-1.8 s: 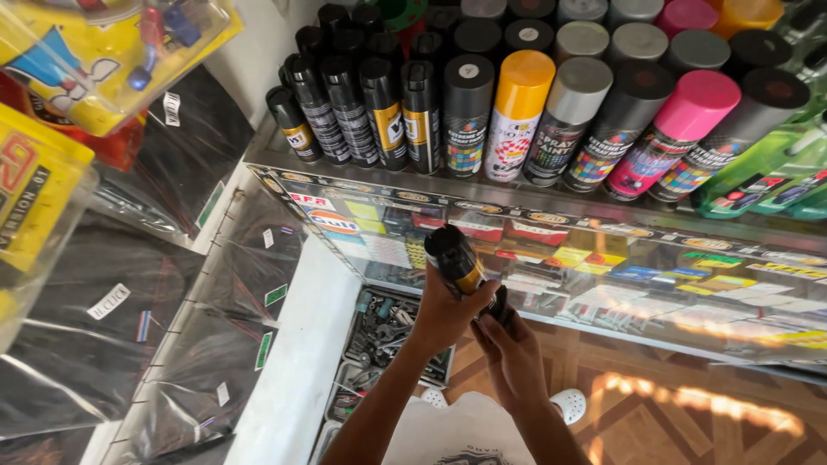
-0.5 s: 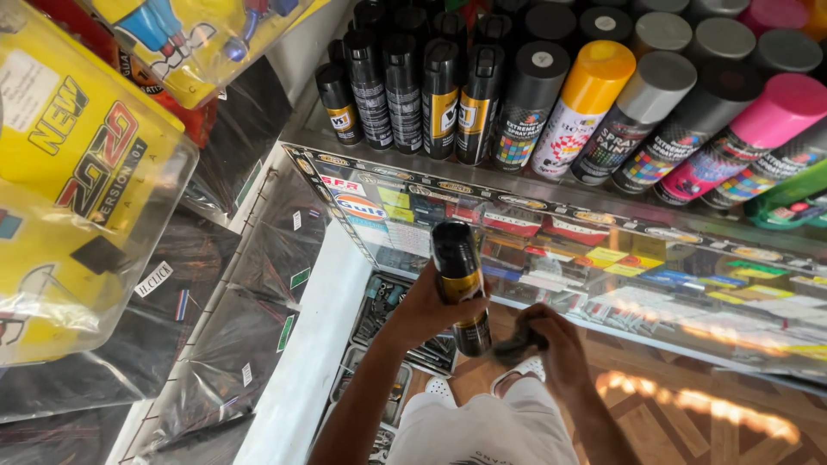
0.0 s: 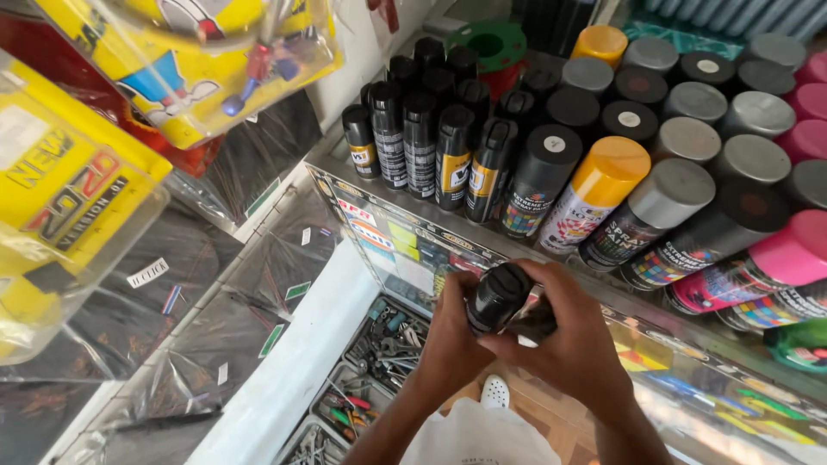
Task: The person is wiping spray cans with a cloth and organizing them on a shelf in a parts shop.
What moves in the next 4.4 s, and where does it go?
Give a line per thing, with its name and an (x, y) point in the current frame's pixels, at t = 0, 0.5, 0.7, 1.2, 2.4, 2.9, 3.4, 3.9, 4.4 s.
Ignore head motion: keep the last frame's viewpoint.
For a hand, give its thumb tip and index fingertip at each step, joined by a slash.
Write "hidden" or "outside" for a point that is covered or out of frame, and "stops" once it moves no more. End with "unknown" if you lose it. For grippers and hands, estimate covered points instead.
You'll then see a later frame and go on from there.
black and gold VS1 spray can: (495, 301) (510, 271) (491, 266) (414, 325) (493, 148) (528, 50) (529, 20) (510, 12) (508, 61)
dark grey wiping cloth: (536, 319) (552, 248) (552, 250) hidden hidden hidden hidden outside (529, 34)
left hand: (499, 337)/(478, 285) (519, 320)/(507, 263) (499, 314)/(477, 244) (410, 377)/(399, 310) (516, 202)/(493, 125) (538, 104)/(510, 1) (537, 41)/outside (516, 51)/outside (494, 48)/(497, 5)
right hand: (488, 346)/(509, 268) (540, 283)/(495, 224) (516, 281)/(490, 216) (487, 421)/(493, 439) unknown

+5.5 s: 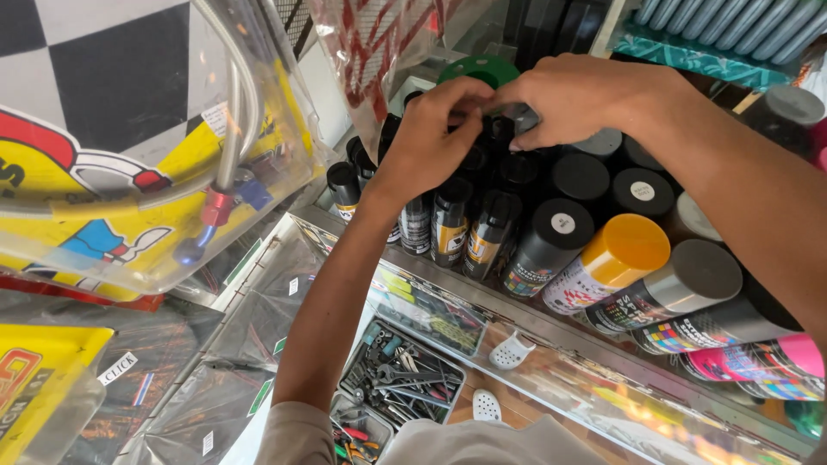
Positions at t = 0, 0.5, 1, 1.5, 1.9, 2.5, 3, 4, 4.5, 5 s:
black and gold VS1 spray can: (490, 235) (490, 235) (504, 263) (457, 403) (432, 425) outside outside (555, 434) (608, 453) (608, 458)
dark grey wiping cloth: (521, 116) (537, 140) (537, 247) (536, 384) outside outside outside outside outside outside
left hand: (475, 119)/(488, 97) (465, 242)/(462, 212) (463, 405)/(453, 392) (457, 464)/(468, 426) outside/(447, 433) outside outside outside/(571, 455) outside outside
right hand: (527, 145)/(501, 109) (519, 237)/(497, 182) (544, 274)/(524, 231) (493, 397)/(495, 349) (506, 445)/(491, 428) outside/(625, 438) outside outside outside outside

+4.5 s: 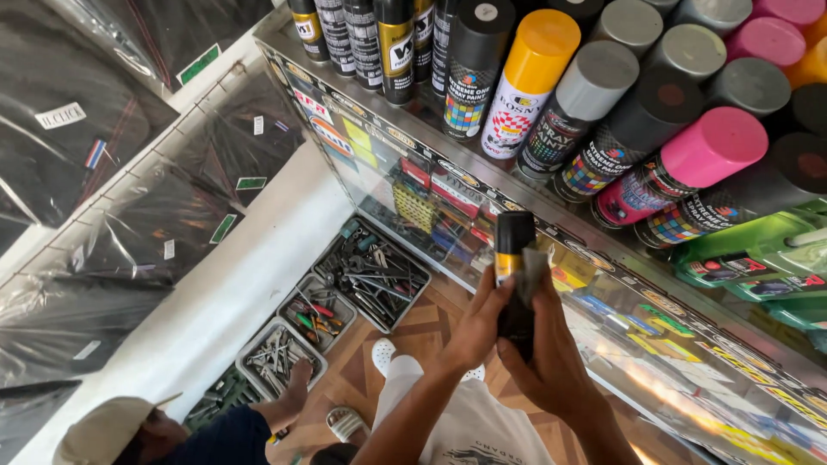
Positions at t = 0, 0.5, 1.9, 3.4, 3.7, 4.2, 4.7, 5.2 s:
black and gold VS1 spray can: (514, 278) (519, 272) (519, 217) (541, 236) (560, 247) (548, 235) (525, 224) (526, 238)
dark grey wiping cloth: (531, 278) (549, 242) (524, 283) (548, 255) (570, 280) (548, 305) (537, 298) (550, 271)
left hand: (504, 283)/(510, 259) (522, 279)/(529, 260) (518, 232)/(520, 222) (523, 250)/(527, 236) (544, 265)/(546, 243) (543, 259)/(540, 233) (521, 254)/(522, 229) (536, 264)/(530, 243)
right hand: (506, 345)/(525, 279) (488, 317)/(542, 243) (503, 348)/(532, 274) (523, 321)/(560, 242) (538, 339)/(580, 252) (535, 358)/(561, 280) (520, 355)/(549, 275) (526, 326)/(552, 244)

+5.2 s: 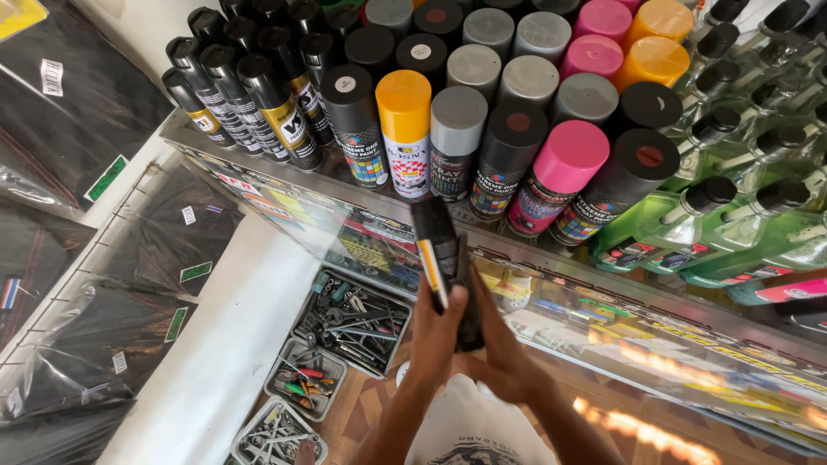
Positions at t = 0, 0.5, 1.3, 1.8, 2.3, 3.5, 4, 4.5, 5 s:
black and gold VS1 spray can: (445, 269) (439, 266) (441, 274) (455, 280) (463, 302) (462, 333) (436, 307) (443, 326) (428, 329)
dark grey wiping cloth: (468, 297) (485, 346) (477, 355) (514, 299) (491, 241) (445, 280) (451, 268) (451, 259) (432, 244)
left hand: (459, 291)/(455, 269) (464, 289)/(453, 258) (464, 291)/(451, 259) (469, 301)/(448, 268) (466, 324)/(458, 287) (448, 351)/(476, 333) (443, 328)/(436, 293) (437, 348)/(452, 302) (427, 345)/(434, 292)
right hand: (458, 356)/(465, 270) (530, 351)/(470, 321) (515, 368)/(458, 328) (519, 330)/(500, 292) (469, 313)/(472, 256) (485, 302)/(460, 265) (444, 324)/(447, 262) (460, 320)/(452, 256) (441, 302)/(440, 269)

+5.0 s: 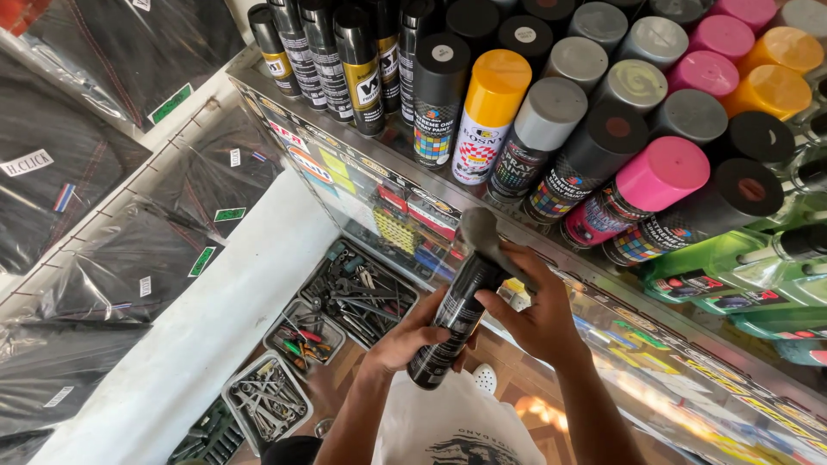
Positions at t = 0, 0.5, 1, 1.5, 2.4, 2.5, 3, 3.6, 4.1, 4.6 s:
black and gold VS1 spray can: (456, 319) (459, 318) (482, 290) (586, 306) (599, 282) (598, 275) (557, 241) (465, 200) (383, 103) (384, 67)
dark grey wiping cloth: (485, 235) (501, 256) (516, 273) (641, 256) (604, 330) (618, 323) (561, 332) (532, 204) (473, 36) (409, 34)
left hand: (454, 335)/(467, 284) (455, 338)/(477, 290) (483, 316)/(480, 280) (572, 330)/(579, 281) (578, 300)/(583, 256) (577, 291)/(584, 251) (545, 276)/(556, 227) (480, 245)/(455, 181) (398, 136)/(370, 91) (399, 110)/(377, 66)
right hand: (482, 296)/(487, 262) (478, 300)/(494, 255) (490, 321)/(497, 270) (585, 320)/(609, 246) (610, 336)/(588, 323) (633, 336)/(613, 317) (590, 334)/(567, 334) (552, 223)/(533, 224) (445, 57)/(473, 48) (418, 61)/(380, 15)

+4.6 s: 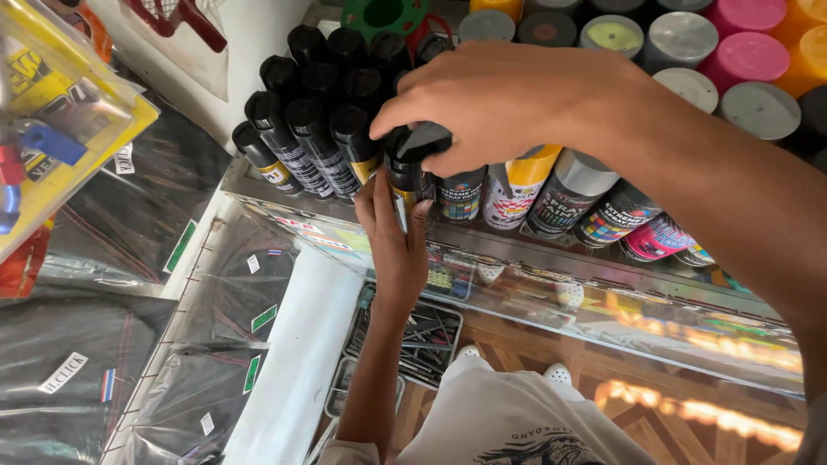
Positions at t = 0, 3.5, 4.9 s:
black and gold VS1 spray can: hidden (596, 237) (680, 395)
dark grey wiping cloth: (424, 139) (773, 235) (740, 417)
left hand: (425, 201)/(388, 166) (478, 349)/(500, 245) (709, 435)/(702, 364)
right hand: (444, 164)/(386, 129) (610, 199)/(662, 213) (776, 378)/(729, 370)

